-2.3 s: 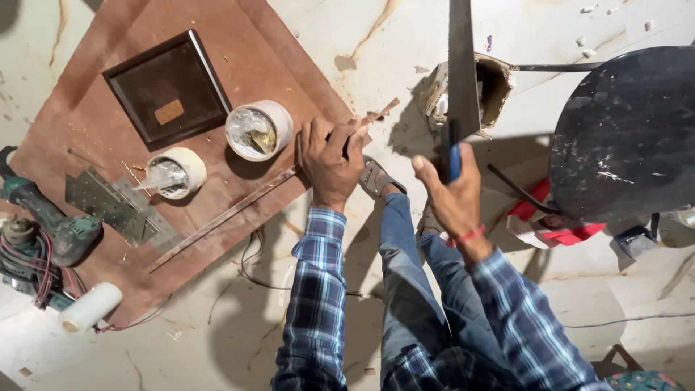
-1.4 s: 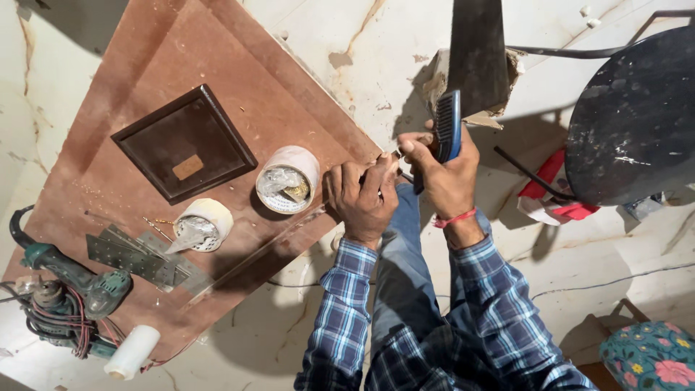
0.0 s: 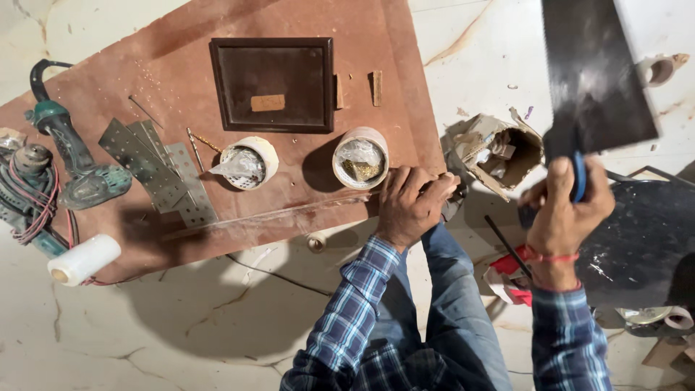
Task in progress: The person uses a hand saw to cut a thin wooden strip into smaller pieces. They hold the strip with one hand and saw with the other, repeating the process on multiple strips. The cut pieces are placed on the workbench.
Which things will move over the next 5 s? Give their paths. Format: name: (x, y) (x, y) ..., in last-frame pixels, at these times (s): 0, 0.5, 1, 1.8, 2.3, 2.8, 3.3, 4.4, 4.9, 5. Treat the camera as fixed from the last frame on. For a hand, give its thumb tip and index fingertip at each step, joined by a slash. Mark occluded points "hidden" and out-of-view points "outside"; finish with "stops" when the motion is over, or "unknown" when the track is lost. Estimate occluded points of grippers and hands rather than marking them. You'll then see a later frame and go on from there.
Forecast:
hand saw with blue handle: (592, 87) (531, 196) (521, 198) (488, 193) (458, 217) (473, 224) (494, 232) (438, 185) (444, 184) (445, 186)
long thin wooden strip: (315, 205) (332, 208) (358, 225) (472, 235) (435, 255) (413, 267) stops
left hand: (443, 191)/(449, 178) (430, 195)/(432, 179) (435, 201)/(449, 176) (503, 169)/(486, 143) (438, 220)/(452, 232) (425, 240)/(431, 245) (425, 243)/(427, 243) (418, 244)/(428, 247) (427, 213)/(431, 185) (427, 214)/(430, 188)
right hand: (562, 159)/(551, 177) (512, 261)/(502, 271) (503, 280)/(495, 285) (427, 285)/(448, 282) (409, 299)/(432, 291) (431, 300)/(435, 294) (448, 308)/(451, 302) (430, 274)/(442, 260) (427, 271)/(430, 258) (431, 276)/(431, 259)

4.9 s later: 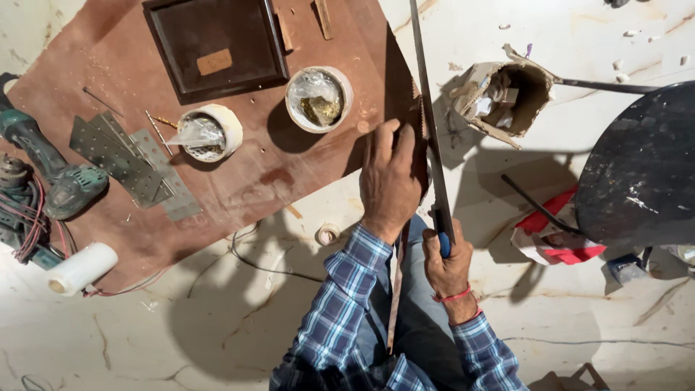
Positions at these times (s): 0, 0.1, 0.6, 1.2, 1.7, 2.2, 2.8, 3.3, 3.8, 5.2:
hand saw with blue handle: (431, 130) (431, 130) (428, 117) (426, 111) (427, 114) (423, 92) (427, 118) (417, 103) (414, 91) (430, 121)
long thin wooden strip: (405, 226) (404, 226) (403, 220) (404, 218) (405, 217) (406, 215) (406, 210) (406, 209) (406, 209) (405, 203)
left hand: (410, 159)/(408, 124) (411, 160)/(408, 129) (407, 156)/(404, 140) (406, 156)/(404, 141) (411, 154)/(406, 136) (414, 159)/(404, 155) (413, 153)/(405, 141) (405, 153)/(398, 150) (403, 151)/(395, 155) (409, 143)/(405, 130)
right hand: (428, 229)/(431, 216) (432, 232)/(431, 215) (441, 221)/(431, 211) (445, 210)/(435, 205) (446, 210)/(436, 206) (446, 192)/(440, 182) (455, 211)/(445, 196) (445, 210)/(444, 192) (441, 210)/(443, 188) (454, 217)/(450, 197)

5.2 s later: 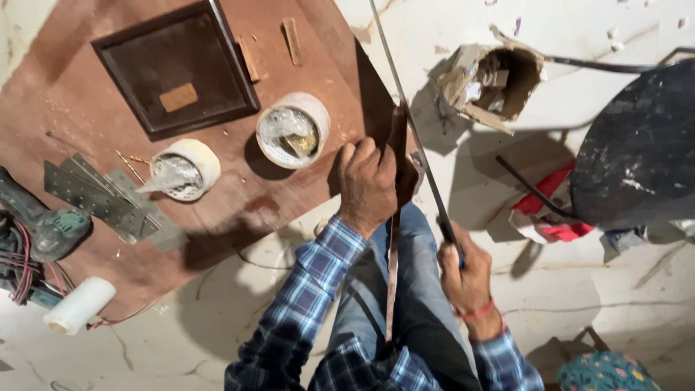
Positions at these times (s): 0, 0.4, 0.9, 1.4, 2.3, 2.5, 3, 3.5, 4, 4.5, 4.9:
hand saw with blue handle: (414, 133) (409, 142) (409, 125) (401, 102) (418, 145) (422, 150) (415, 129) (414, 129) (422, 142) (416, 161) (418, 146)
left hand: (393, 162)/(388, 149) (388, 164)/(386, 159) (400, 163)/(389, 161) (405, 157)/(393, 126) (392, 178)/(383, 158) (400, 204)/(399, 189) (391, 190)/(406, 207) (393, 189)/(405, 210) (395, 189)/(408, 209) (395, 190)/(403, 216) (391, 189)/(402, 211)
right hand: (446, 231)/(440, 209) (438, 238)/(441, 215) (435, 233)/(433, 212) (432, 222)/(435, 201) (432, 260)/(426, 247) (430, 260)/(423, 248) (423, 237)/(419, 236) (420, 237)/(416, 229) (426, 247)/(420, 234) (426, 269)/(421, 259) (425, 256)/(418, 249)

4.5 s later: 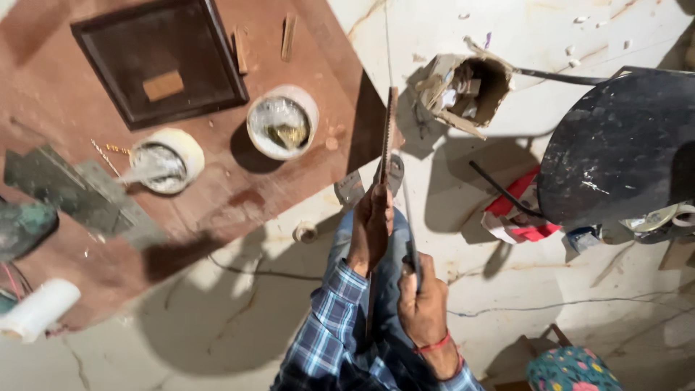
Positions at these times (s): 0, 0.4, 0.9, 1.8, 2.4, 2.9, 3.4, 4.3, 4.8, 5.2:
hand saw with blue handle: (400, 157) (401, 144) (401, 160) (394, 137) (409, 184) (403, 174) (381, 79) (390, 99) (385, 88) (394, 151)
long thin wooden strip: (380, 212) (378, 213) (376, 207) (371, 204) (373, 198) (373, 197) (371, 201) (375, 200) (372, 196) (368, 198)
left hand: (379, 186)/(387, 212) (375, 185)/(386, 206) (372, 182)/(384, 204) (365, 179)/(379, 194) (368, 179)/(377, 203) (365, 175)/(380, 193) (367, 168)/(372, 199) (372, 178)/(388, 188) (377, 180)/(374, 160) (380, 181)/(369, 161)
right hand: (409, 260)/(404, 251) (408, 248)/(401, 243) (410, 263)/(404, 251) (400, 236)/(398, 229) (415, 286)/(409, 278) (408, 285)/(403, 278) (396, 186)/(396, 182) (397, 184)/(397, 175) (393, 168)/(395, 164) (405, 237)/(400, 229)

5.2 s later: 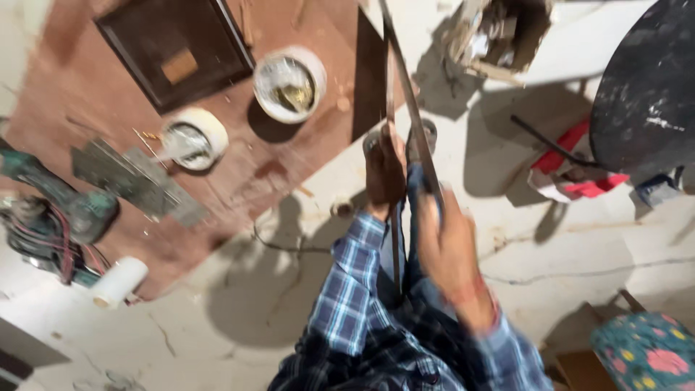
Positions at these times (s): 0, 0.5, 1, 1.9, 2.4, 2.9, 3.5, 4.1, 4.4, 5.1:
hand saw with blue handle: (410, 103) (422, 144) (407, 93) (393, 42) (391, 46) (395, 55) (407, 94) (396, 49) (421, 154) (400, 69)
left hand: (404, 142)/(391, 122) (389, 124)/(395, 148) (385, 119)/(400, 140) (386, 128)/(404, 129) (390, 123)/(402, 122) (396, 133)/(396, 118) (379, 116)/(397, 145) (402, 126)/(398, 132) (381, 125)/(395, 157) (382, 116)/(399, 140)
right hand: (429, 193)/(424, 186) (442, 256)/(431, 251) (424, 190)/(417, 176) (406, 110)/(412, 118) (405, 109)/(407, 109) (403, 110)/(406, 111) (423, 186)/(421, 180) (406, 122)/(408, 125) (439, 264)/(433, 258) (409, 136)/(413, 144)

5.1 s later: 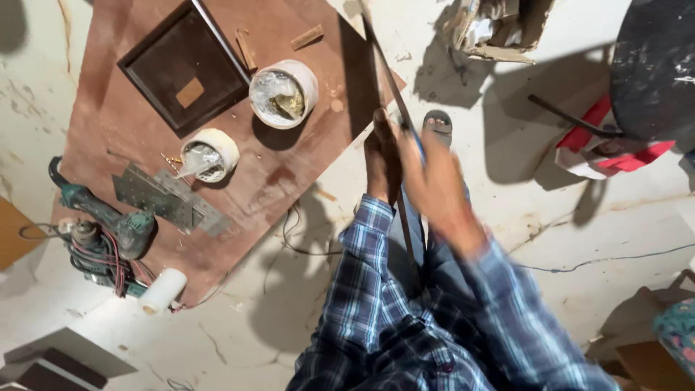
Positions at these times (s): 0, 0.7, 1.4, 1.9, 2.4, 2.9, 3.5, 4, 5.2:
hand saw with blue handle: (384, 65) (395, 101) (370, 51) (374, 67) (378, 68) (402, 150) (394, 135) (389, 126) (390, 151)
long thin wooden strip: (391, 152) (388, 149) (387, 163) (389, 163) (388, 161) (384, 152) (383, 151) (380, 148) (375, 155)
left hand: (379, 112)/(401, 133) (372, 109)/(394, 134) (371, 105)/(393, 131) (381, 117)/(395, 125) (376, 113)/(391, 119) (367, 107)/(390, 136) (367, 118)/(391, 124) (370, 118)/(382, 133) (363, 113)/(382, 129)
right hand: (400, 127)/(408, 134) (424, 203)/(424, 197) (391, 122)/(395, 120) (397, 124)/(402, 128) (391, 123)/(397, 130) (440, 267)/(440, 239) (426, 236)/(422, 221) (433, 236)/(431, 226) (429, 262)/(424, 238)

